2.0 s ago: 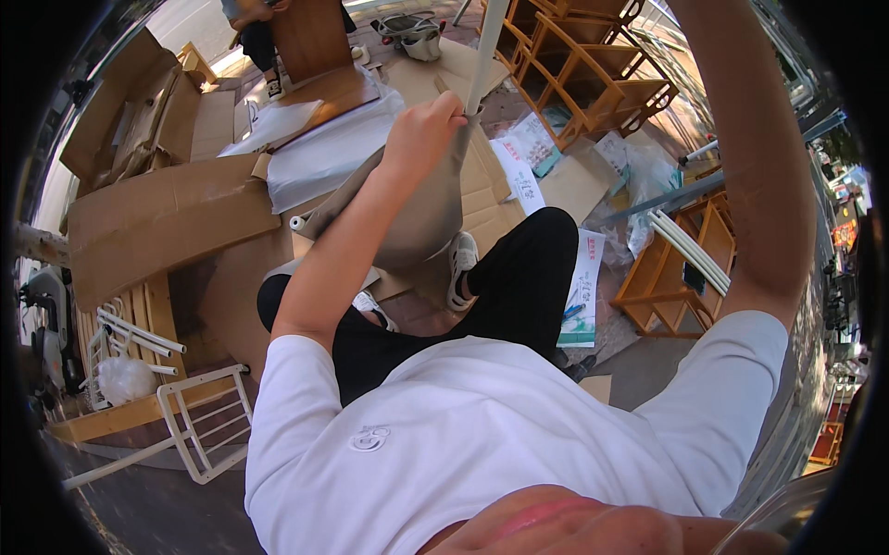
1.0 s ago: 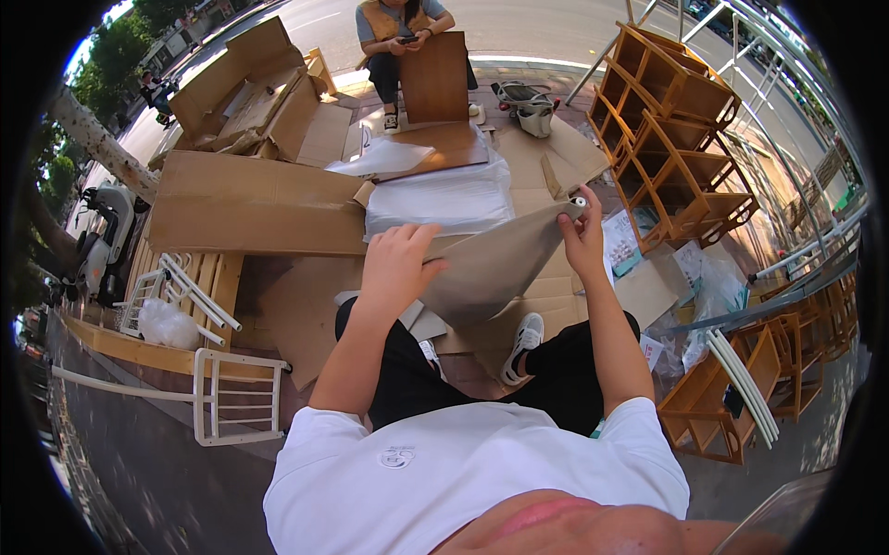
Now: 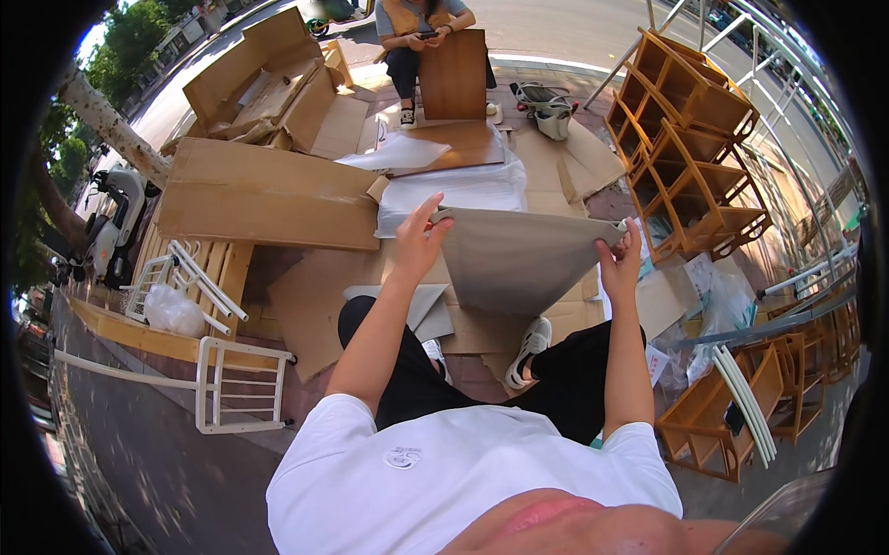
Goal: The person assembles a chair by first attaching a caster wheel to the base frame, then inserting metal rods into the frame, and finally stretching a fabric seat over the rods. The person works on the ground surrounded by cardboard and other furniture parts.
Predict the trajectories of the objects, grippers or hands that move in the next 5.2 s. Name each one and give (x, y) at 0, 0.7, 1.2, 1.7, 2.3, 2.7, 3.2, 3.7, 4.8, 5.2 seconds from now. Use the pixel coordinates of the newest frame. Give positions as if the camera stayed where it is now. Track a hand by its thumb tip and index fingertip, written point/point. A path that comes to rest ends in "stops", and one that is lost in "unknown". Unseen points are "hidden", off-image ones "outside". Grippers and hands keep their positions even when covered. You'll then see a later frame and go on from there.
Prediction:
grey fabric panel with rod sleeves: (521, 257) (531, 264) (525, 286) (523, 348) (524, 385) (531, 378) (669, 255) (721, 177) (706, 191) (701, 197)
white metal rod: (621, 228) (618, 238) (610, 292) (584, 367) (516, 364) (515, 439) (667, 276) (715, 199) (714, 208) hidden
left hand: (450, 219)/(436, 192) (439, 218)/(435, 197) (446, 254)/(445, 243) (450, 290)/(457, 283) (505, 371)/(534, 366) (512, 422)/(523, 427) (532, 382)/(560, 372) (459, 367)/(458, 360) (472, 377)/(471, 371) (472, 369)/(469, 365)
right hand: (598, 243)/(622, 220) (604, 250)/(623, 231) (577, 300)/(583, 280) (566, 371)/(562, 360) (516, 364)/(535, 323) (550, 369)/(500, 390) (635, 296)/(639, 284) (716, 181)/(709, 179) (704, 209)/(699, 211) (636, 300)/(633, 302)

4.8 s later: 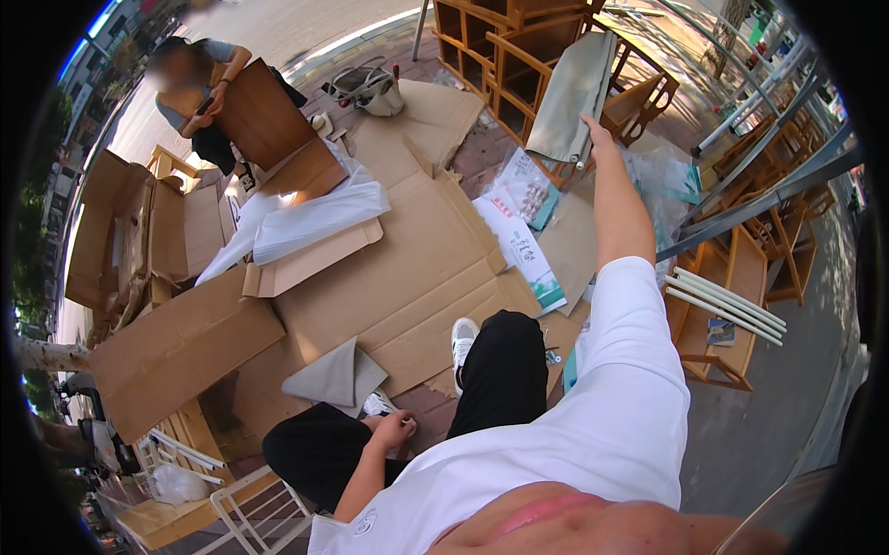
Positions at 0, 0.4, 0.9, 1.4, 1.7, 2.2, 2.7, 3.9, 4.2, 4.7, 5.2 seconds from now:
grey fabric panel with rod sleeves: (335, 377) (335, 377) (322, 376) (316, 376) (265, 343) (220, 417) (342, 449) (292, 369) (336, 349) (369, 373) (366, 392)
white metal rod: (726, 305) (726, 305) (726, 305) (726, 305) (726, 305) (726, 305) (726, 305) (726, 305) (726, 305) (726, 306) (726, 337)
left hand: (415, 424)/(414, 416) (417, 409)/(414, 403) (359, 384)/(327, 388) (326, 366)/(309, 373) (235, 313)/(224, 311) (260, 450)/(227, 423) (319, 376)/(272, 364) (128, 360)/(136, 354) (238, 350)/(237, 342) (265, 347)/(265, 341) (279, 368)/(275, 366)
right hand: (582, 112)/(577, 116) (549, 252)/(547, 254) (548, 368)/(549, 368) (529, 342)/(529, 339) (483, 252)/(479, 245) (308, 364)/(296, 303) (315, 382)/(300, 380) (500, 280)/(495, 279) (628, 298)/(621, 300) (678, 271)/(676, 274) (621, 313)/(625, 310)

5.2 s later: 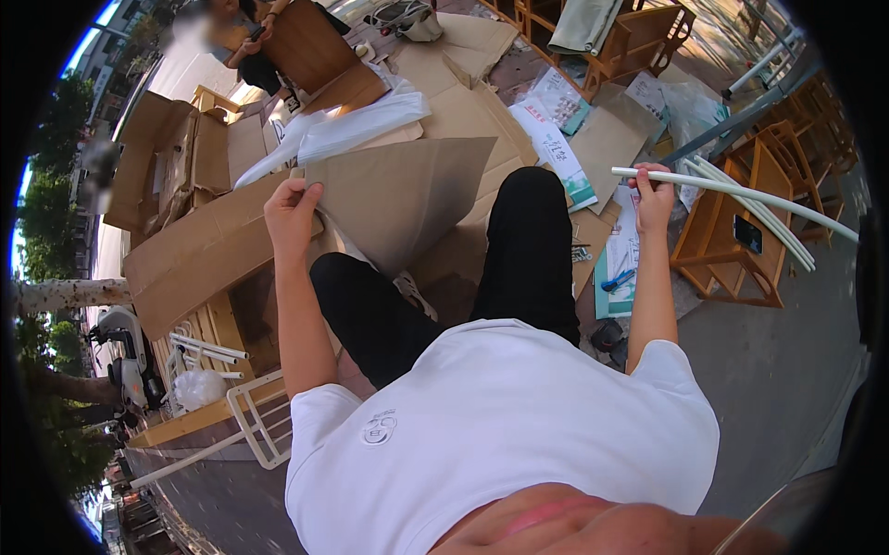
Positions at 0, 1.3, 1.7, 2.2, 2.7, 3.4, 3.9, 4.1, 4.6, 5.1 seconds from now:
grey fabric panel with rod sleeves: (396, 194) (343, 304) (349, 300) (380, 315) (368, 315) (370, 322) (360, 299) (353, 296) (355, 303) (348, 270)
white metal rod: (743, 191) (297, 241) (306, 228) (274, 147) (296, 108) (410, 154) (255, 155) (199, 143) (101, 161) (86, 213)
left hand: (318, 185)/(314, 183) (335, 298)/(326, 290) (342, 295)/(333, 278) (362, 273)/(353, 269) (358, 251)/(352, 241) (387, 247)/(355, 235) (365, 191)/(339, 190) (368, 176)/(344, 172) (330, 150)/(329, 164) (220, 169)/(239, 162)
right hand: (639, 168)/(643, 167) (335, 274)/(331, 254) (339, 272)/(337, 251) (329, 279)/(334, 256) (330, 256)/(344, 232) outside/(553, 33) outside/(260, 18) unknown

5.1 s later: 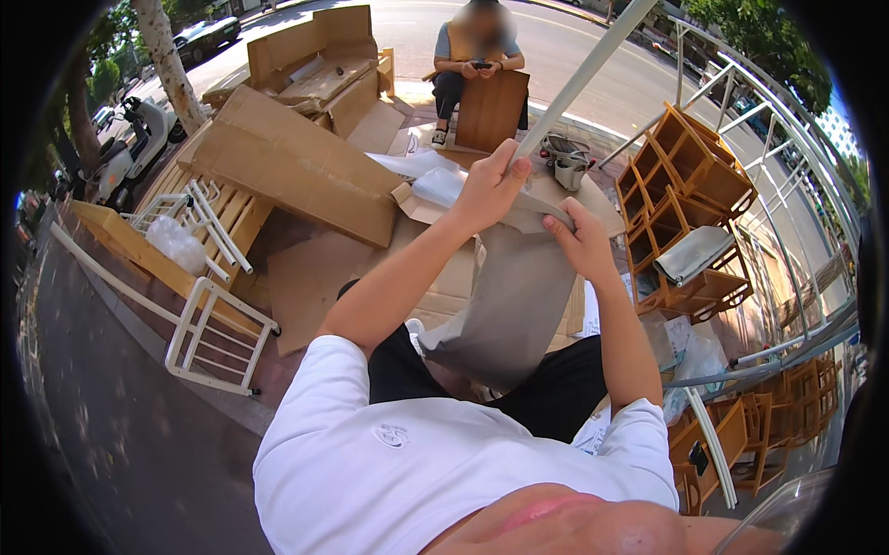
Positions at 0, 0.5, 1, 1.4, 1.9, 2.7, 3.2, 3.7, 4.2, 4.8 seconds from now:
grey fabric panel with rod sleeves: (511, 298) (505, 279) (495, 263) (501, 216) (499, 214) (494, 264) (510, 273) (497, 282) (489, 286) (475, 289)
white metal rod: (576, 80) (510, 69) (441, 87) hidden hidden (466, 126) (460, 161) (495, 146) (486, 167) (453, 202)
left hand: (533, 158)/(524, 164) (495, 147)/(492, 143) (462, 105)/(460, 107) (472, 42)/(474, 55) (493, 43)/(485, 59) (462, 132)/(474, 139) (464, 139)/(472, 137) (508, 149)/(511, 143) (492, 180)/(495, 168) (461, 216)/(461, 197)
right hand: (544, 220)/(556, 221) (526, 188)/(540, 196) (507, 163)/(521, 169) (513, 119)/(523, 124) (520, 123)/(529, 123) (500, 185)/(509, 183) (511, 195)/(517, 195) (508, 215)/(503, 209) (487, 213)/(487, 204) (472, 217)/(479, 210)

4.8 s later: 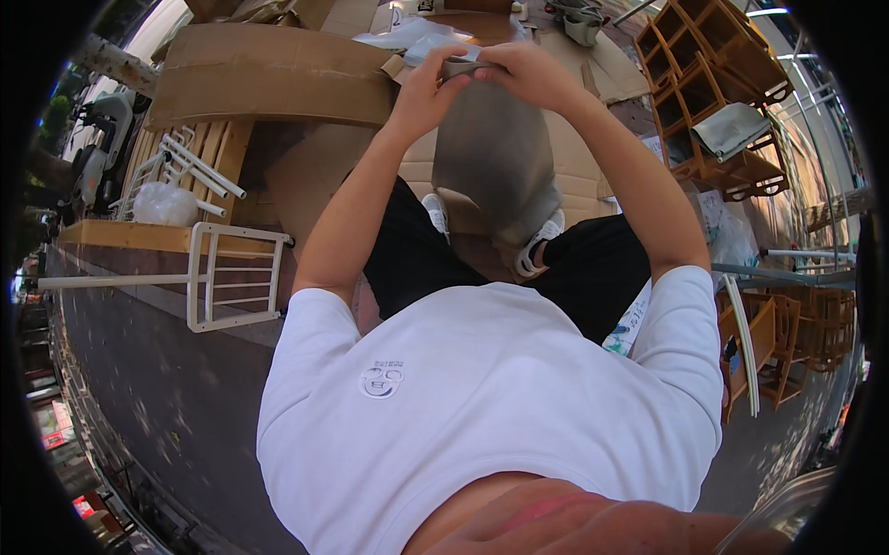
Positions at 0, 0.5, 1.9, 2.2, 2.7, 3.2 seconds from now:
grey fabric panel with rod sleeves: (495, 160) (490, 148) (568, 150) (579, 154) (563, 166) (555, 175)
white metal rod: (451, 61) (418, 65) (426, 88) (438, 81) (439, 85) (450, 81)
left hand: (464, 76)/(461, 54) (434, 77)/(430, 65) (513, 117)/(522, 100) (518, 108)/(529, 101) (498, 109)/(508, 106) (497, 125)/(506, 126)
right hand: (478, 76)/(486, 67) (546, 103)/(551, 84) (648, 157)/(654, 155) (651, 170)/(656, 170) (691, 223)/(695, 224) (719, 289)/(725, 280)

